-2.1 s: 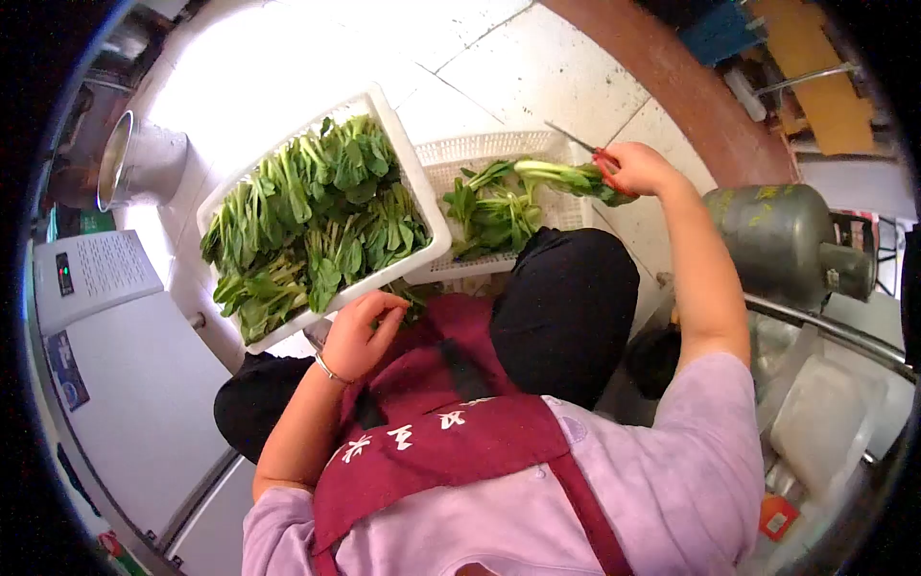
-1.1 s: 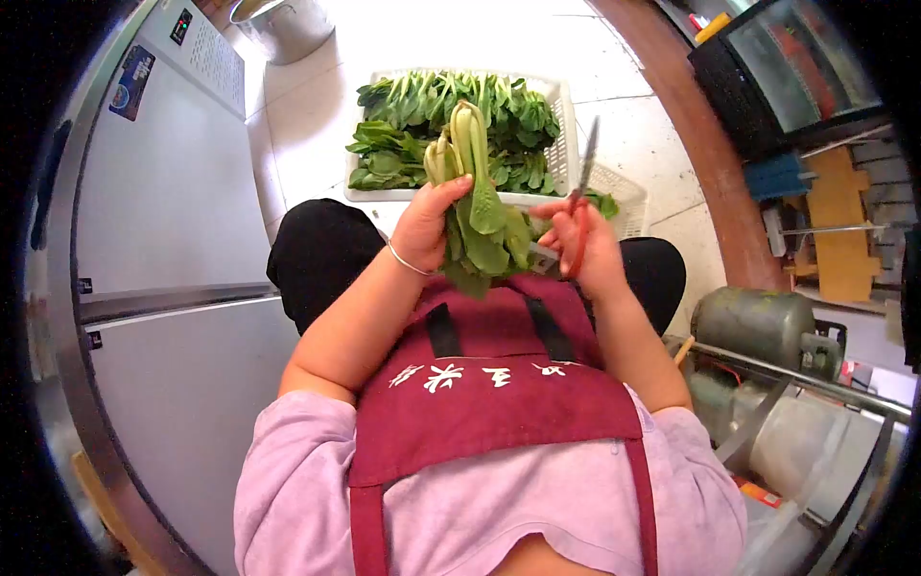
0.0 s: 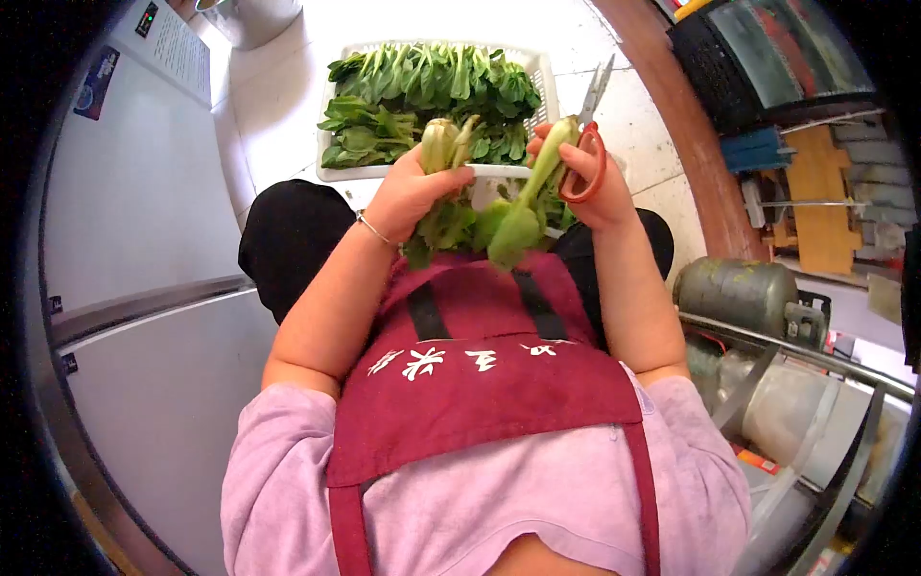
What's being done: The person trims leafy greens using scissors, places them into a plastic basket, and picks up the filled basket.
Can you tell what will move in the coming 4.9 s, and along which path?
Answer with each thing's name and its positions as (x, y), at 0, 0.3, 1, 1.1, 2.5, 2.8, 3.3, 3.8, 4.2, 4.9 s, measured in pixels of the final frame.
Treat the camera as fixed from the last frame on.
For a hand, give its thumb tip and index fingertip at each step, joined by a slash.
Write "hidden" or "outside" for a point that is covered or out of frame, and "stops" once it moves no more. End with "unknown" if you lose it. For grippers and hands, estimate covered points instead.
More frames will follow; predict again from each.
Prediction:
red-handled scissors: (587, 127) (538, 130) (612, 115) (617, 116) (549, 136) (567, 135) (493, 219) (487, 231) stops
large bok choy: (440, 184) (452, 189) (449, 197) (450, 196) (438, 186) (409, 181) (404, 194) (413, 215) (410, 218) (429, 89)
slender bok choy: (532, 194) (496, 195) (581, 177) (576, 179) (431, 210) (421, 205) (416, 205) (416, 237) (418, 234) (442, 91)
left hand: (467, 171)/(464, 158) (489, 186)/(482, 158) (469, 204)/(460, 180) (469, 195)/(459, 170) (449, 187)/(466, 179) (426, 191)/(442, 175) (436, 186)/(432, 166) (444, 213)/(447, 197) (439, 210)/(442, 195) (458, 70)/(455, 65)
right hand: (565, 147)/(540, 131) (504, 160)/(506, 151) (596, 144)/(563, 126) (597, 143)/(561, 124) (539, 179)/(531, 170) (555, 190)/(549, 170) (478, 233)/(485, 243) (474, 236)/(491, 269) (477, 239)/(493, 266) (486, 250)/(498, 249)

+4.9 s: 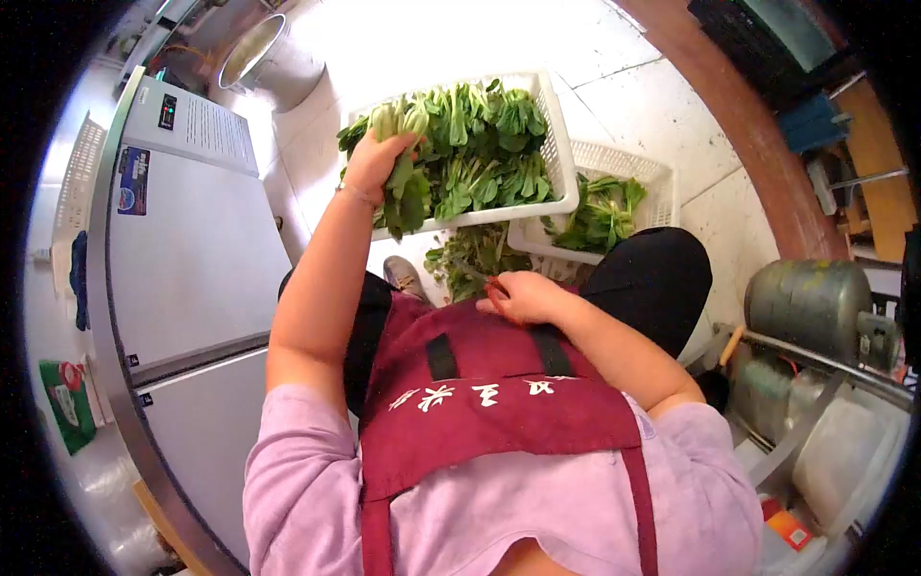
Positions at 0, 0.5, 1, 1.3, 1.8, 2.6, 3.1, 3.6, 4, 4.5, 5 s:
red-handled scissors: (489, 282) (492, 282) (509, 265) (477, 193) (519, 189) (454, 223) (485, 216) (485, 268) (469, 285) (475, 285) (483, 290)
large bok choy: (394, 161) (422, 108) (395, 233) (434, 276) (388, 282) (396, 283) (369, 284) (380, 289) (398, 271) (419, 273) (436, 281)
slender bok choy: (409, 158) (442, 119) hidden hidden hidden hidden hidden hidden hidden hidden hidden
left hand: (413, 135)/(416, 127) (435, 95)/(420, 99) (393, 197)/(413, 181) (449, 256)/(464, 239) (368, 239)/(396, 222) (406, 279)/(423, 258) (363, 251)/(400, 243) (365, 249)/(404, 236) (405, 261)/(413, 256) (431, 268)/(424, 269) (449, 275)/(439, 281)
right hand: (482, 305)/(503, 300) (484, 302)/(505, 294) (489, 268)/(504, 277) (448, 218)/(460, 217) (491, 211)/(493, 207) (441, 259)/(454, 254) (474, 258)/(486, 248) (468, 282)/(482, 274) (458, 316)/(470, 300) (457, 304)/(487, 308) (467, 303)/(496, 316)

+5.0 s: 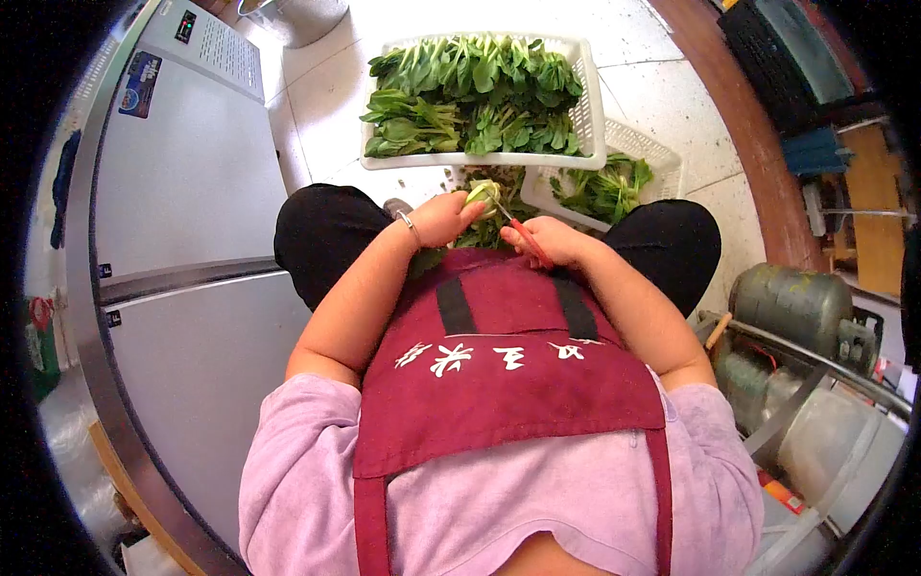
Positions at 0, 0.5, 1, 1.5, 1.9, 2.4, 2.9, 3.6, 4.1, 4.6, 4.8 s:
red-handled scissors: (515, 225) (530, 211) (526, 212) (522, 199) (529, 186) (518, 196) (518, 196) (741, 162) (663, 200) (690, 206) (673, 220)
large bok choy: (463, 212) (435, 200) (409, 192) (428, 217) (412, 160) (438, 72) (537, 59) (523, 68) stops
left hand: (480, 206)/(465, 213) (451, 164)/(462, 166) (387, 139)/(401, 149) (462, 183)/(472, 196) (430, 111)/(443, 133) (458, 36)/(460, 48) (561, 37)/(544, 44) (476, 75)/(478, 79) (532, 142)/(532, 146) (585, 199)/(582, 198) (579, 205)/(575, 205)
right hand: (499, 234)/(523, 254) (517, 216)/(528, 238) (511, 221)/(525, 238) (511, 209)/(525, 218) (516, 199)/(529, 205) (509, 206)/(520, 209) (512, 207)/(522, 215) (729, 155)/(708, 160) (653, 198)/(654, 205) (677, 204)/(687, 214) (658, 218)/(669, 227)

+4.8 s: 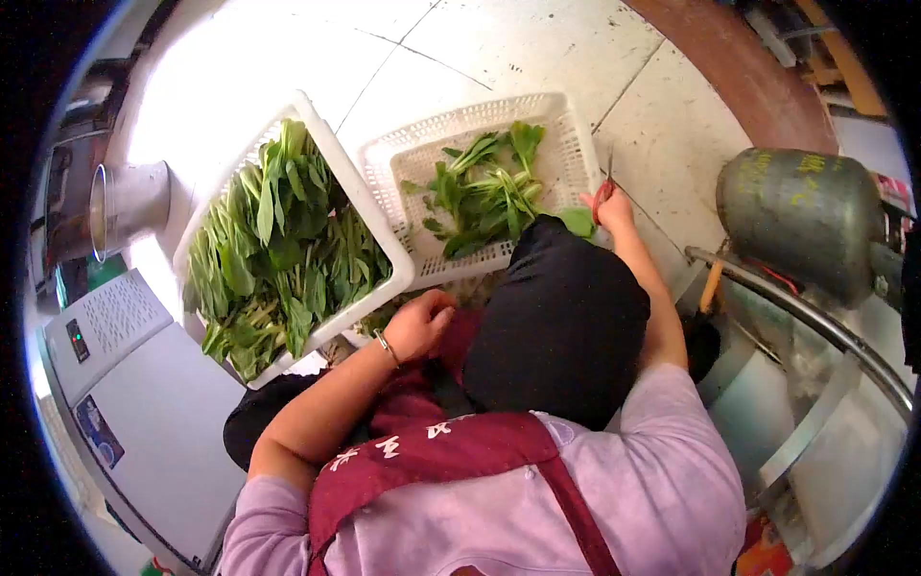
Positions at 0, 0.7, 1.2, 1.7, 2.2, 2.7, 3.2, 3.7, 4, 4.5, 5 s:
red-handled scissors: (606, 184) (758, 182) (812, 287) (733, 568) (755, 540) (777, 505) (780, 470) (755, 492) (743, 503) (685, 470) (669, 388)
white plastic basket with a few greens: (482, 187) (645, 85) (322, 150) (282, 570) outside outside outside outside outside (305, 523) (277, 458)
small bok choy with thick stem: hidden (541, 63) (541, 63) (342, 297) (331, 268) (290, 179) (341, 138) (195, 268) (194, 290) (264, 393) (239, 374)
thin leafy bok choy: hidden hidden hidden (404, 495) (404, 495) (429, 499) (416, 506) outside outside (315, 545) (278, 540)
left hand: (450, 313)/(450, 304) (427, 341)/(428, 331) (240, 425)/(239, 403) (256, 549)/(247, 539) (278, 545)/(256, 531) (331, 506)/(350, 498) (320, 522)/(291, 476) outside outside/(180, 575) (286, 548)/(274, 545) (237, 540)/(219, 526)
right hand: (584, 197)/(606, 192) (733, 181)/(739, 180) (776, 270)/(776, 238) (655, 563)/(685, 515) (664, 551)/(700, 487) (682, 535)/(702, 468) (688, 507)/(697, 443) (663, 516)/(678, 454) (655, 514)/(669, 467) (611, 463)/(641, 422) (594, 395)/(605, 344)

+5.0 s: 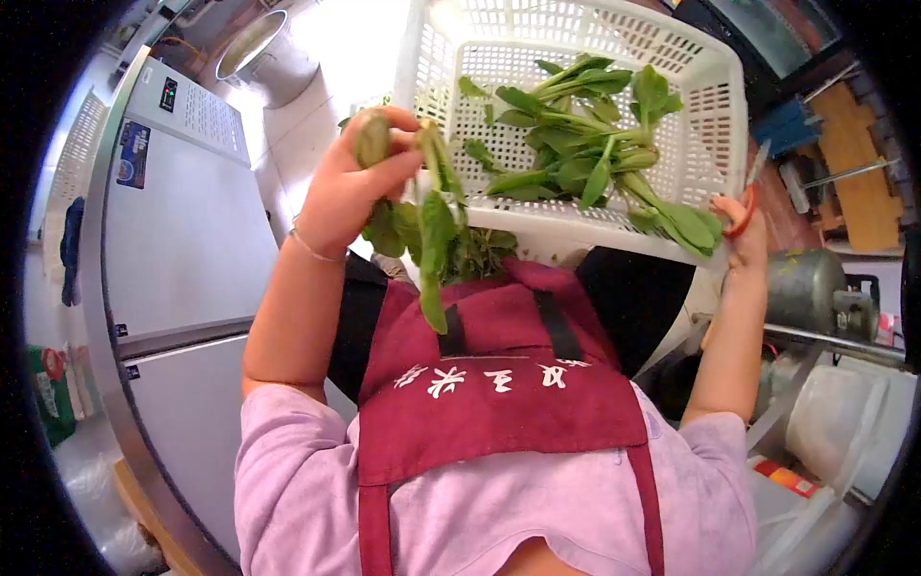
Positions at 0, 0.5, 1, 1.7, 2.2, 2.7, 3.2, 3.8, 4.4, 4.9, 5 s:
red-handled scissors: (750, 192) (693, 171) (688, 170) (700, 182) (565, 142) (568, 127) (554, 139) (562, 158) (580, 188) (534, 236) (537, 240)
white plastic basket with a few greens: (573, 127) (553, 96) (561, 94) (551, 103) stops
small bok choy with thick stem: (380, 180) (361, 247) (366, 236) (424, 215) (481, 205) (473, 186) (474, 207) (417, 207) (376, 160) (445, 216) (459, 225)
thin leafy bok choy: (437, 216) (407, 251) (442, 248) (488, 228) (536, 229) (542, 198) (520, 213) (530, 213) hidden hidden hidden
left hand: (418, 152)/(414, 128) (372, 200)/(365, 175) (401, 193)/(392, 168) (455, 181)/(442, 163) (513, 184)/(501, 159) (492, 165)/(477, 144) (507, 182)/(496, 171) (446, 184)/(450, 178) (424, 156)/(419, 143) (474, 199)/(487, 191) (482, 207)/(491, 199)
right hand: (720, 200)/(721, 184) (662, 167)/(662, 167) (659, 158)/(652, 162) (689, 171)/(682, 181) (536, 187)/(538, 179) (537, 169)/(536, 163) (530, 178)/(537, 167) (556, 194)/(559, 183) (564, 212)/(571, 203) (522, 266)/(531, 255) (526, 272)/(534, 261)

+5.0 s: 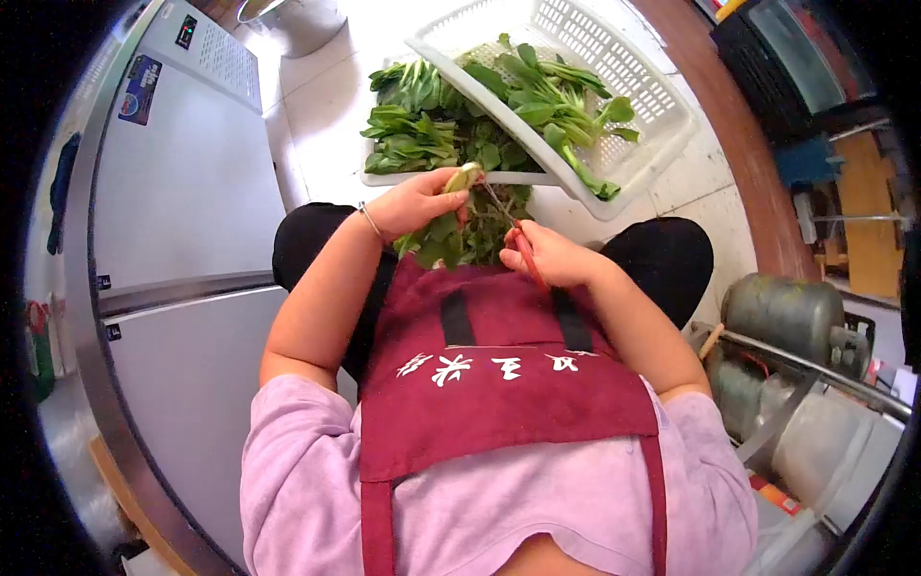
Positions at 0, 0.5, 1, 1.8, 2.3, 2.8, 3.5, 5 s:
red-handled scissors: (517, 229) (520, 238) (529, 237) (549, 197) (532, 226) (535, 226) (519, 239) (517, 237)
small bok choy with thick stem: (446, 210) (453, 238) (452, 234) (459, 216) (400, 126) (398, 131) (433, 112) hidden
small pale-stemmed bok choy: hidden hidden hidden (570, 124) (570, 124) (570, 124) (579, 125) (449, 135)
left hand: (469, 195)/(480, 187) (488, 203)/(491, 225) (477, 195)/(488, 214) (449, 165)/(480, 167) (421, 118)/(412, 123) (434, 143)/(441, 125) (587, 121)/(587, 116) (424, 85)/(464, 94)
right hand: (501, 256)/(512, 246) (509, 240)/(518, 267) (514, 241)/(527, 262) (522, 228)/(526, 222) (532, 243)/(538, 234) (530, 239)/(538, 236) (517, 252)/(529, 253) (513, 252)/(523, 252)

